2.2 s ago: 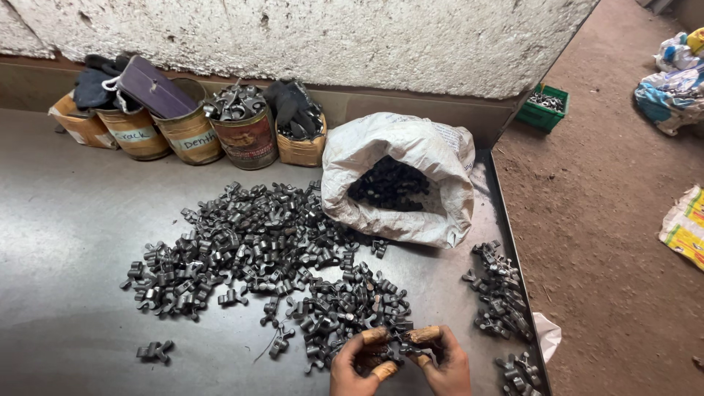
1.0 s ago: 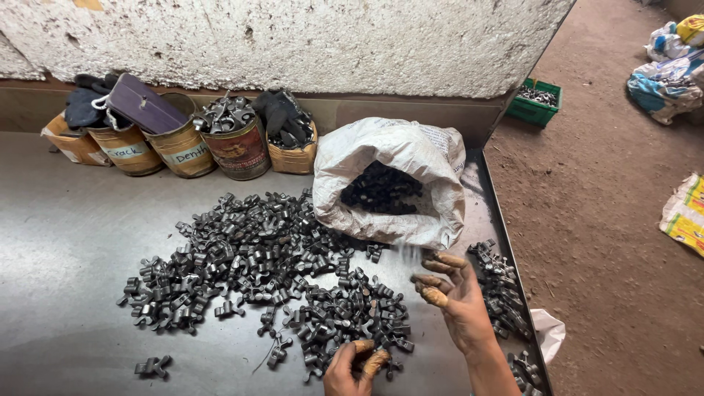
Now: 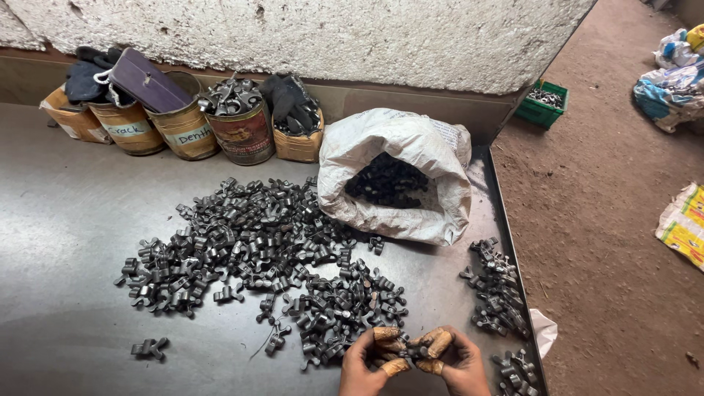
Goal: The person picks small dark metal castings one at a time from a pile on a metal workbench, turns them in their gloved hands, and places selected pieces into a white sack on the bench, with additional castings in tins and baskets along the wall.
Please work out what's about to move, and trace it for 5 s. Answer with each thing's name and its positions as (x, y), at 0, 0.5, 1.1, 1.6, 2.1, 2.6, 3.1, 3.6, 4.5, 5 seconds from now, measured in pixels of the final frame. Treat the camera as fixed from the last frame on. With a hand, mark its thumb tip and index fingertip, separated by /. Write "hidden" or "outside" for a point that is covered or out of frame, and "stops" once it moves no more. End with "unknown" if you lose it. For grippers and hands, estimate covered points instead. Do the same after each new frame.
small dark metal casting: (410, 351) (404, 353) (457, 320) (502, 292) (479, 275) hidden hidden hidden hidden hidden
bunch of dark metal castings: hidden hidden hidden hidden hidden (420, 341) (432, 350) (416, 356) (414, 350) (419, 356)
left hand: (405, 364)/(396, 333) (404, 365)/(399, 348) (412, 385)/(410, 363) (370, 384)/(359, 341) (374, 385)/(362, 337) (376, 387)/(366, 336) (389, 377)/(373, 326) (383, 371)/(366, 326) (371, 381)/(353, 326) (384, 377)/(367, 327)
right hand: (422, 360)/(429, 333) (421, 351)/(411, 338) (413, 359)/(397, 347) (473, 286)/(482, 284) (469, 282)/(469, 274) (421, 352)/(421, 329) (429, 362)/(438, 335) (433, 357)/(421, 343) (406, 357)/(403, 330) (413, 364)/(418, 341)

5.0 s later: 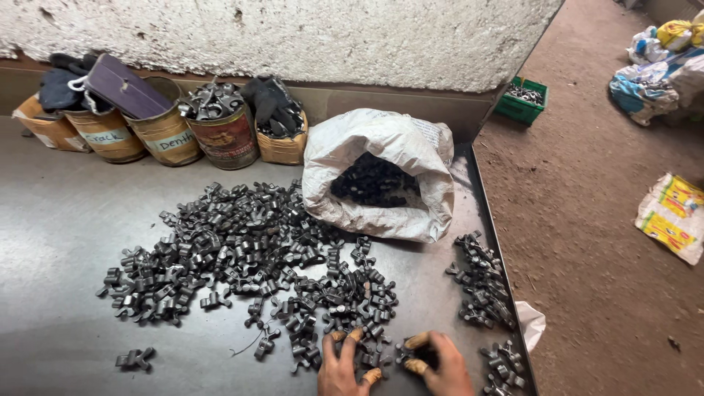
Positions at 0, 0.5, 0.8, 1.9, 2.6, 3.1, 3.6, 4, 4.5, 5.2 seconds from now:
bunch of dark metal castings: (411, 353) (412, 354) (396, 354) hidden (403, 343) (396, 346) (372, 244) hidden hidden hidden
left hand: (378, 375)/(359, 327) (383, 369)/(365, 328) (362, 369)/(339, 326) (390, 342)/(373, 303) (393, 342)/(380, 303) (405, 361)/(386, 319) (374, 272)/(370, 258) (358, 322)/(354, 307) (344, 334)/(369, 346) (361, 369)/(348, 318)
right hand: (406, 362)/(410, 338) (423, 348)/(410, 335) (405, 347)/(404, 327) (400, 316)/(408, 296) (412, 339)/(406, 320) (413, 339)/(401, 329) (386, 371)/(393, 343) (387, 367)/(393, 339) (403, 359)/(397, 342) (388, 333)/(375, 309)

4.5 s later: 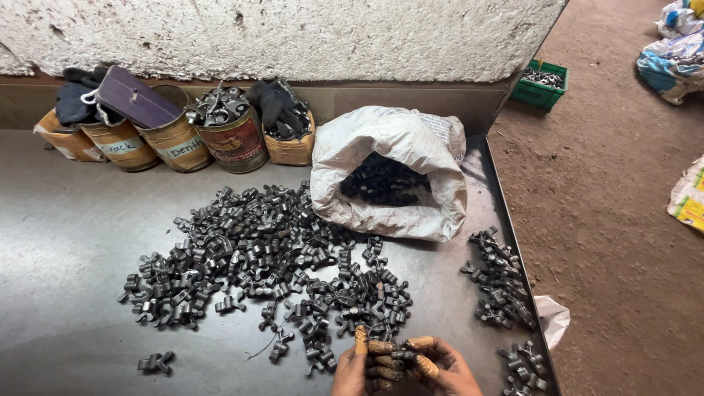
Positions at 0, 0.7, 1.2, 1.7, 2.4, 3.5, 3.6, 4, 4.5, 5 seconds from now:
small dark metal castings: hidden hidden hidden hidden hidden (414, 336) (416, 337) (422, 311) hidden hidden
left hand: (360, 332)/(386, 344) (378, 368)/(364, 316) (390, 367)/(372, 322) (410, 360)/(398, 323) (382, 268)/(377, 249) (369, 318)/(383, 322) (371, 319)/(388, 324) (350, 323)/(362, 322) (350, 326)/(344, 313) (378, 338)/(376, 313)
right hand: (421, 357)/(413, 340) (404, 331)/(390, 308) (420, 354)/(421, 328) (436, 352)/(431, 326) (407, 326)/(395, 309) (430, 327)/(413, 317) (432, 325)/(414, 319) (419, 318)/(418, 298) (393, 348)/(397, 307) (406, 351)/(414, 321)

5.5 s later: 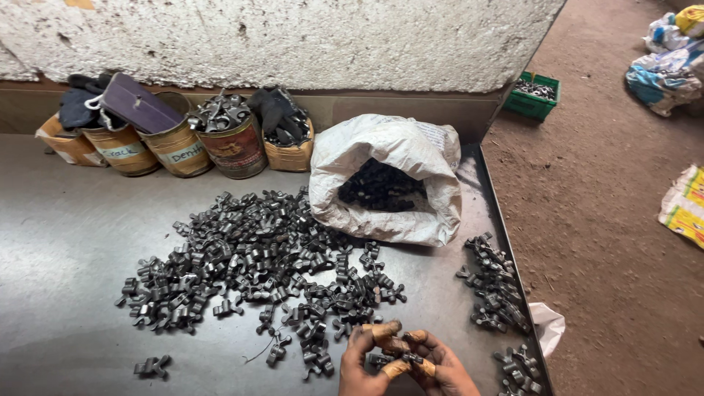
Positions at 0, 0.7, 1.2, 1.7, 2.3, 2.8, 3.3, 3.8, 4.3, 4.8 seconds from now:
small dark metal casting: hidden (409, 363) (407, 359) (404, 350) (423, 324) hidden hidden hidden hidden hidden
small dark metal casting: hidden hidden hidden hidden (386, 365) (394, 366) (413, 350) (413, 350) (408, 357) (416, 361)
left hand: (405, 364)/(395, 328) (377, 324)/(373, 310) (376, 338)/(368, 312) (399, 358)/(389, 346) (348, 372)/(321, 337) (352, 384)/(330, 334) (405, 365)/(395, 338) (401, 363)/(393, 348) (394, 357)/(390, 339) (404, 358)/(400, 338)
right hand: (420, 360)/(410, 335) (396, 385)/(405, 346) (411, 367)/(409, 349) (416, 357)/(414, 339) (396, 338)/(400, 324) (395, 377)/(388, 359) (432, 346)/(421, 326) (432, 348)/(424, 333) (419, 363)/(415, 341) (425, 372)/(426, 340)

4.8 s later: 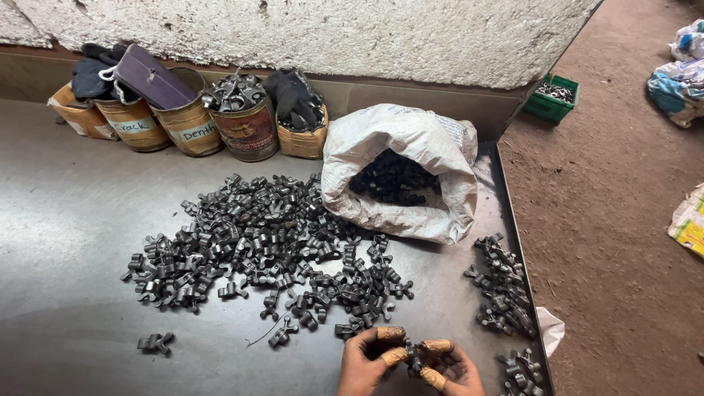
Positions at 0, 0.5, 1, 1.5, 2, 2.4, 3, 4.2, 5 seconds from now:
small dark metal casting: (415, 356) (425, 361) (420, 369) (413, 366) (513, 234) hidden hidden hidden hidden
small dark metal casting: hidden hidden hidden hidden hidden (381, 346) (393, 350) (402, 353) hidden
left hand: (403, 353)/(400, 333) (416, 382)/(412, 351) (410, 389)/(407, 371) (401, 381)/(395, 358) (282, 353)/(258, 298) (311, 350)/(290, 295) (346, 366)/(317, 315) (408, 362)/(399, 345) (365, 332)/(363, 303)
right hand: (423, 367)/(426, 336) (415, 378)/(419, 338) (418, 382)/(421, 348) (408, 381)/(411, 353) (511, 244)/(513, 230) (431, 307)/(434, 289) (414, 351)/(409, 335) (419, 350)/(410, 345) (397, 350)/(402, 324)

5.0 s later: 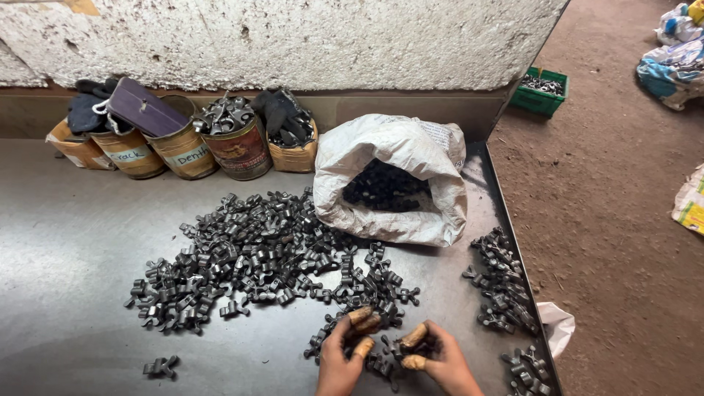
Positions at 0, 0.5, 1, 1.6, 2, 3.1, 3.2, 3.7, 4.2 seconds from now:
small dark metal castings: hidden hidden hidden (406, 359) (408, 348) (418, 322) (418, 332) (415, 343) (415, 350)
left hand: (371, 340)/(367, 311) (394, 358)/(385, 325) (392, 349)/(386, 336) (365, 333)/(368, 318) (364, 326)/(387, 337) (358, 354)/(339, 328) (374, 360)/(359, 331) (401, 361)/(391, 345) (406, 363)/(396, 344)
right hand: (405, 357)/(408, 330) (425, 364)/(420, 336) (408, 363)/(404, 345) (397, 374)/(398, 346) (422, 348)/(420, 330) (406, 299)/(408, 300) (409, 308)/(408, 308) (424, 326)/(418, 326) (424, 325)/(412, 325)

